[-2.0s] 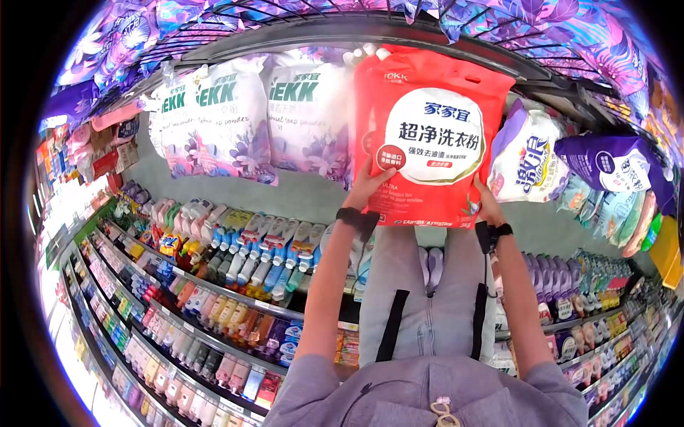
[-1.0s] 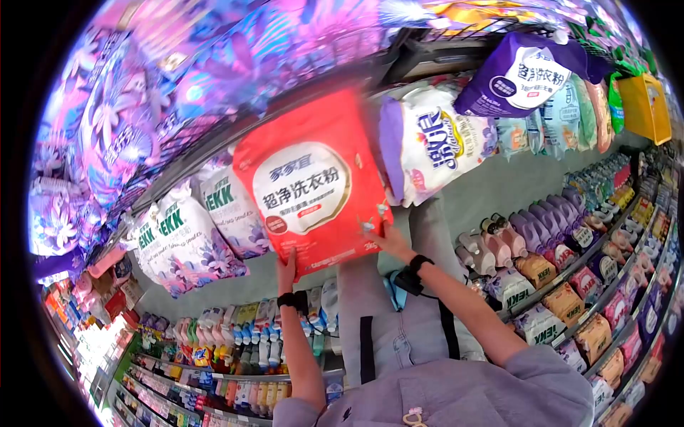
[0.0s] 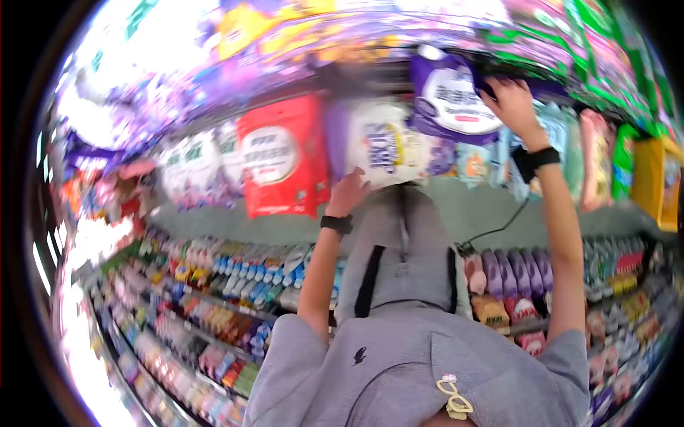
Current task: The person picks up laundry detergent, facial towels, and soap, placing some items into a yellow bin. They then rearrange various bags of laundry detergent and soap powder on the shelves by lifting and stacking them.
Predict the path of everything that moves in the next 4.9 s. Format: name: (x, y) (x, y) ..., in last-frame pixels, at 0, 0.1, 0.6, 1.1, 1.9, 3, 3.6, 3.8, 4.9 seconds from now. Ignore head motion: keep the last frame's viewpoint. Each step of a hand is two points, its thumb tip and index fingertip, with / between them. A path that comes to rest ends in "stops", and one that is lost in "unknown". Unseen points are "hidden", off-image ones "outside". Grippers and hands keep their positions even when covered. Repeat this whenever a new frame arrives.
purple laundry detergent bag: (460, 99) (456, 98) (466, 97) (465, 97) (483, 121) (457, 145) (465, 142) (467, 144) (449, 154)
left hand: (369, 183)/(362, 173) (338, 193)/(329, 184) (302, 260)/(301, 258) (334, 184)/(331, 174) (474, 161)/(474, 159) (408, 223)/(398, 219) (404, 182)/(410, 173) (408, 182)/(412, 176) (422, 191)/(426, 193)
right hand: (485, 92)/(491, 83) (470, 92)/(483, 90) (494, 87)/(512, 87) (516, 100)/(512, 91) (499, 161)/(504, 157) (442, 85)/(445, 75) (487, 175)/(486, 173) (481, 187)/(484, 178) (491, 194)/(486, 198)

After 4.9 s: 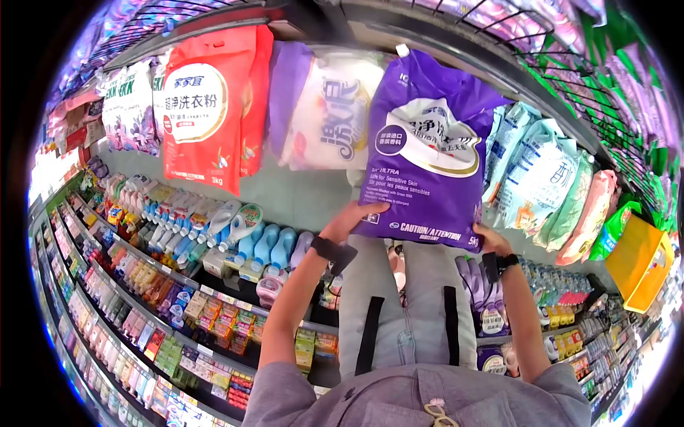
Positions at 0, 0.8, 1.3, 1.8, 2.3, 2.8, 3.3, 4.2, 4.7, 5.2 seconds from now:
purple laundry detergent bag: (430, 147) (443, 313) (431, 365) (222, 417) (324, 128) (326, 124) (333, 124) (217, 206) (109, 129) (143, 101)
left hand: (385, 207)/(389, 205) (355, 316)/(356, 334) (305, 383)/(322, 374) (161, 375)/(143, 369) (287, 206)/(294, 208) (270, 160)/(275, 150) (285, 144)/(281, 130) (169, 205)/(191, 198) (96, 133)/(107, 129) (125, 101)/(135, 98)
right hand: (472, 224)/(461, 222) (508, 326)/(499, 326) (504, 367)/(498, 363) outside/(499, 401) (364, 214)/(367, 208) (388, 149)/(392, 142) (400, 131)/(398, 131) (253, 256)/(307, 250) (109, 135)/(127, 125) (156, 97)/(167, 105)

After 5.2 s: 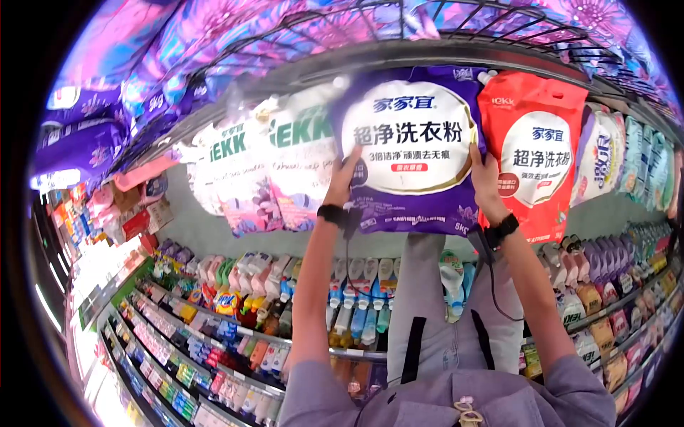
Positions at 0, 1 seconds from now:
purple laundry detergent bag: (411, 147) (426, 159)
left hand: (358, 148)/(358, 144) (422, 176)/(417, 152)
right hand: (472, 144)/(474, 156) (520, 212)/(523, 194)

